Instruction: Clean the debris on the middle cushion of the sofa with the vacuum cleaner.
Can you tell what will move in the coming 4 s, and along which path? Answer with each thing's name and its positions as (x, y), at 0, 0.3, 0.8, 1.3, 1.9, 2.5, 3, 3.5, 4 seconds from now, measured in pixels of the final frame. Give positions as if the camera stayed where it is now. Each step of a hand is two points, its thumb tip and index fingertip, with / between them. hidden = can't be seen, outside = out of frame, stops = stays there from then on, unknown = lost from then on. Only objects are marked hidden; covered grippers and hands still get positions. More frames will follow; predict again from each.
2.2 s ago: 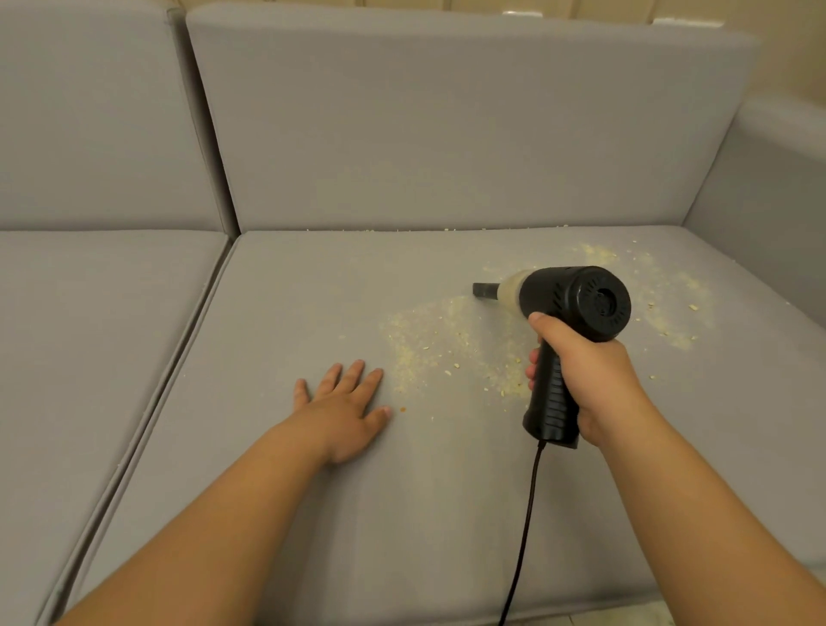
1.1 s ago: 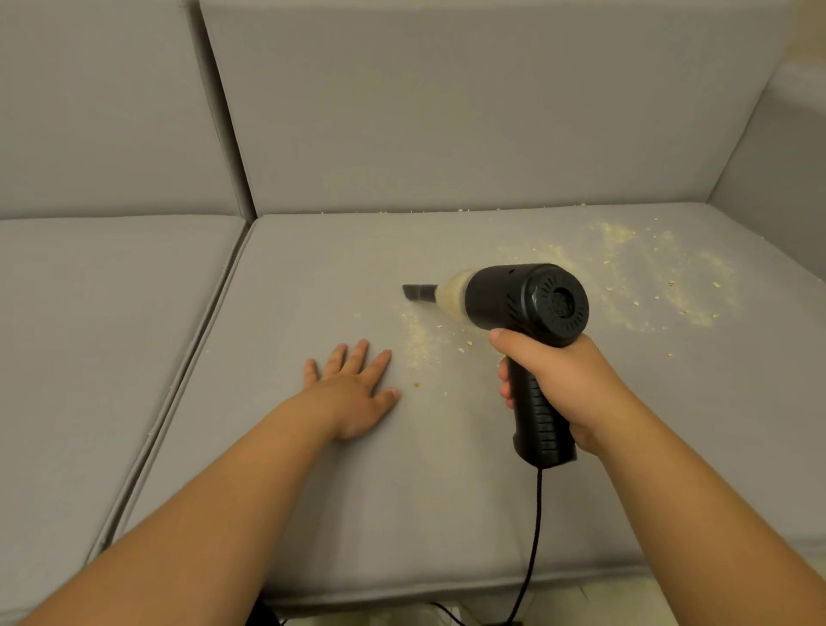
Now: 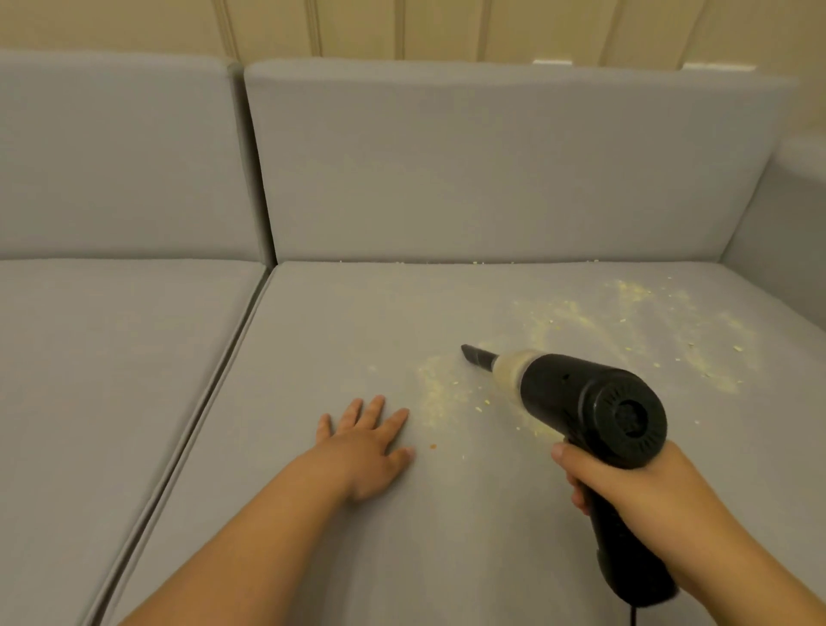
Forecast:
black handheld vacuum cleaner: (583, 407) (569, 397) (558, 412) (578, 425) (521, 443) (567, 459) (575, 494) (577, 528) (595, 550)
left hand: (411, 447)/(404, 405) (411, 445)/(404, 403) (409, 451)/(403, 408) (410, 454)/(402, 408) (414, 497)/(404, 441) (403, 509)/(394, 447) (406, 517)/(397, 449) (417, 542)/(406, 470) (413, 554)/(392, 478)
right hand: (546, 457)/(562, 472) (535, 442)/(550, 466) (529, 462)/(542, 476) (546, 480)/(563, 499) (488, 486)/(507, 513) (527, 496)/(547, 526) (533, 549)/(551, 571) (532, 587)/(544, 599) (547, 614)/(558, 622)

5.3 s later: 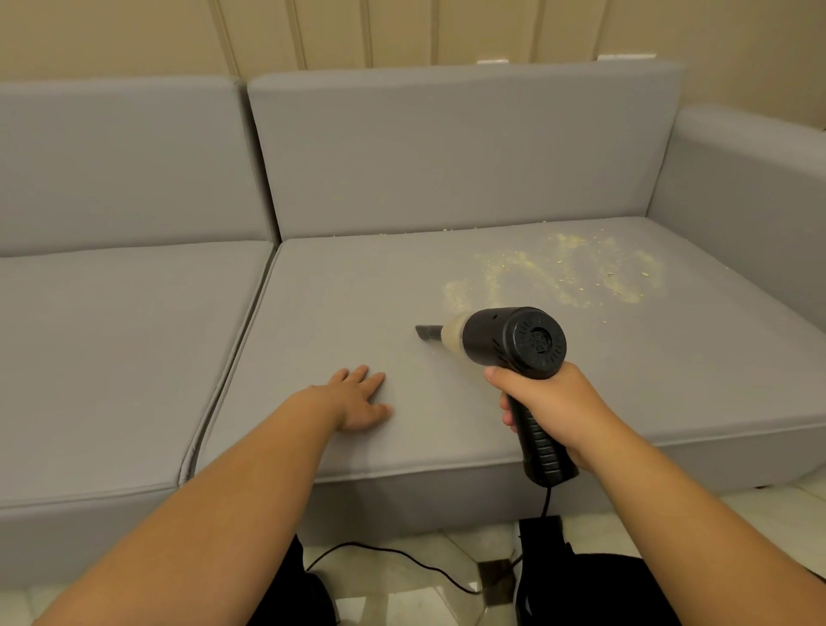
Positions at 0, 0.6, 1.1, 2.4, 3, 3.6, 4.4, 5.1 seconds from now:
black handheld vacuum cleaner: (511, 342) (547, 363) (537, 375) (492, 260) (502, 269) (534, 274) (517, 294) (539, 292)
left hand: (390, 406)/(378, 371) (417, 405)/(408, 370) (450, 385)/(441, 354) (452, 355)/(448, 329) (453, 355)/(449, 328) (451, 354)/(447, 329) (441, 351)/(434, 327) (436, 351)/(430, 328)
right hand: (485, 375)/(497, 388) (528, 407)/(539, 424) (521, 411)/(536, 406) (469, 272)/(477, 284) (484, 286)/(491, 298) (513, 296)/(518, 306) (500, 321)/(507, 339) (521, 321)/(529, 337)

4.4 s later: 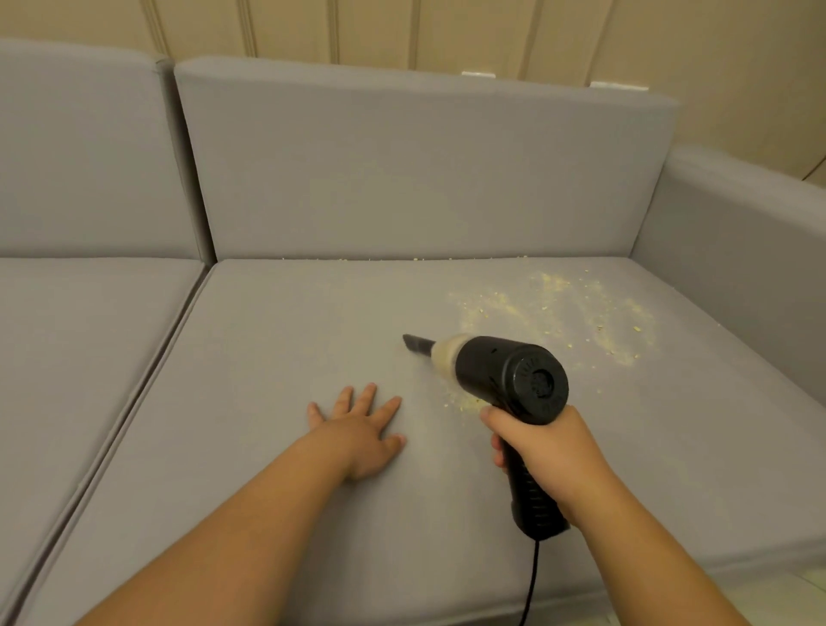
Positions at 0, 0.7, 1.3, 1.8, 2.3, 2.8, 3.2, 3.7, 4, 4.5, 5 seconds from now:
black handheld vacuum cleaner: (508, 378) (540, 381) (555, 380) (576, 345) (540, 274) (494, 250) (529, 254) (523, 264) (522, 294) (554, 305) (568, 320)
left hand: (404, 431)/(397, 392) (398, 431)/(392, 393) (397, 431)/(392, 393) (404, 429)/(398, 391) (427, 420)/(423, 383) (428, 420)/(423, 380) (428, 423)/(423, 381) (428, 420)/(422, 379) (426, 421)/(420, 380) (427, 411)/(422, 373) (425, 417)/(421, 384)
right hand: (486, 417)/(494, 440) (515, 420)/(524, 442) (531, 421)/(541, 438) (546, 380)/(553, 390) (517, 296)/(523, 299) (474, 267)/(481, 273) (507, 274)/(514, 278) (502, 285)/(508, 294) (496, 321)/(500, 329) (524, 326)/(528, 332) (538, 340)/(545, 343)

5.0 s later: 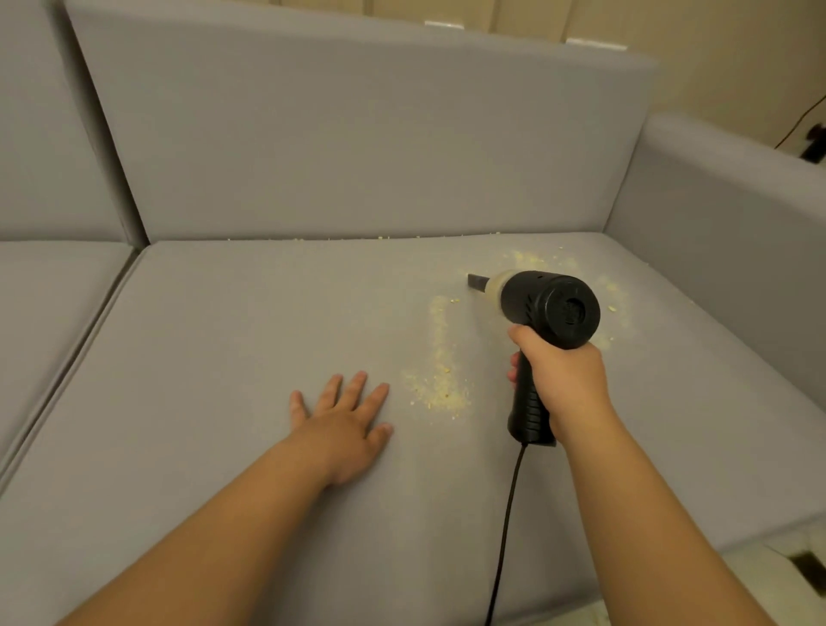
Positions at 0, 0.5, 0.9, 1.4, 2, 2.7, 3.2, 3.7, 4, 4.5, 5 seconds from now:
black handheld vacuum cleaner: (545, 308) (554, 322) (529, 318) (499, 291) (532, 352) (521, 344) (541, 337) (552, 358) (575, 386) (575, 414) (574, 431)
left hand: (389, 418)/(385, 379) (391, 421)/(385, 381) (392, 422)/(385, 381) (392, 421)/(384, 379) (389, 420)/(385, 379) (389, 422)/(385, 381) (389, 422)/(384, 381) (391, 433)/(383, 390) (395, 446)/(386, 402) (398, 461)/(389, 412) (390, 476)/(382, 423)
right hand: (511, 332)/(519, 335) (520, 344)/(523, 352) (498, 344)/(504, 350) (473, 318)/(479, 321) (493, 383)/(496, 393) (497, 376)/(507, 397) (507, 368)/(510, 377) (518, 397)/(525, 409) (541, 429)/(548, 442) (540, 464)/(549, 483) (537, 483)/(545, 500)

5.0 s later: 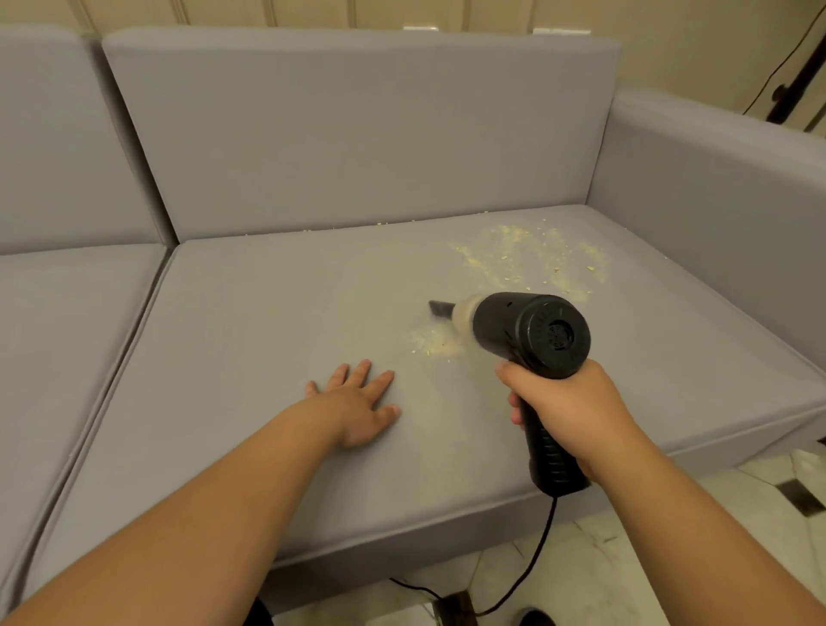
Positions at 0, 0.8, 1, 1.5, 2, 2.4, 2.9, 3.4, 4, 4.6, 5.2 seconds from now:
black handheld vacuum cleaner: (528, 334) (518, 364) (512, 362) (558, 361) (557, 371) (547, 373) (567, 371) (604, 359) (619, 370) (616, 218) (542, 199)
left hand: (397, 404)/(388, 368) (400, 403)/(390, 368) (394, 406)/(387, 370) (395, 409)/(385, 372) (394, 408)/(384, 373) (393, 408)/(384, 374) (392, 406)/(384, 374) (391, 407)/(383, 374) (432, 402)/(422, 368) (473, 367)/(469, 337) (483, 351)/(472, 318)
right hand: (502, 374)/(510, 390) (490, 410)/(497, 422) (483, 405)/(492, 423) (524, 405)/(532, 416) (522, 417)/(532, 427) (517, 422)/(528, 434) (537, 428)/(544, 435) (569, 409)/(579, 425) (588, 412)/(604, 432) (585, 240)/(594, 243) (527, 222)/(532, 224)

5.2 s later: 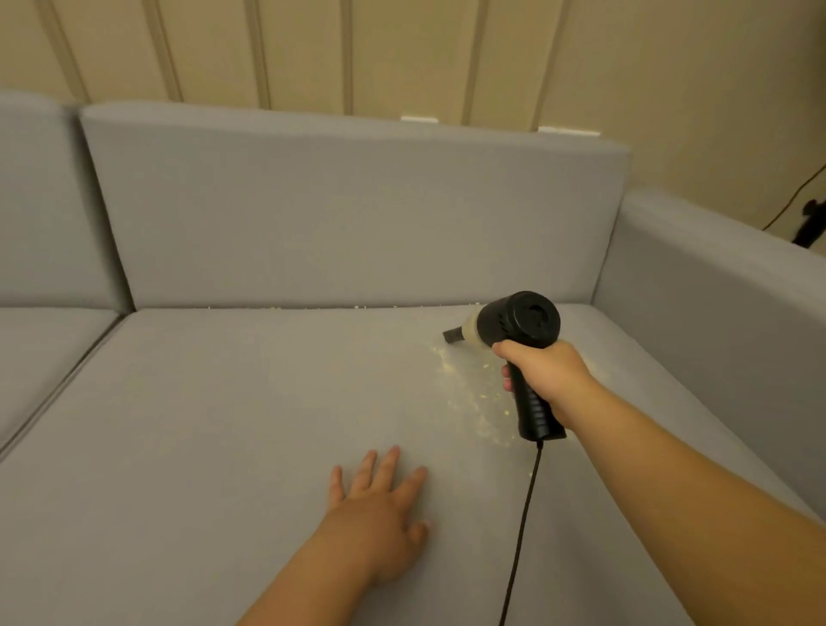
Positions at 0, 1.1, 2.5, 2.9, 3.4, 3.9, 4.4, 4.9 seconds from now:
black handheld vacuum cleaner: (516, 325) (545, 373) (556, 394) (575, 406) (595, 418) (620, 446) (601, 467) (614, 476)
left hand: (425, 513)/(422, 458) (432, 514)/(427, 462) (430, 516)/(426, 465) (428, 516)/(426, 466) (428, 515)/(425, 464) (444, 519)/(434, 473) (448, 520)/(443, 472) (445, 527)/(440, 477)
right hand: (496, 352)/(504, 353) (516, 402)/(523, 407) (525, 424)/(533, 438) (541, 435)/(549, 442) (560, 450)/(570, 459) (584, 482)/(597, 494) (569, 512)/(579, 524) (585, 525)/(594, 537)

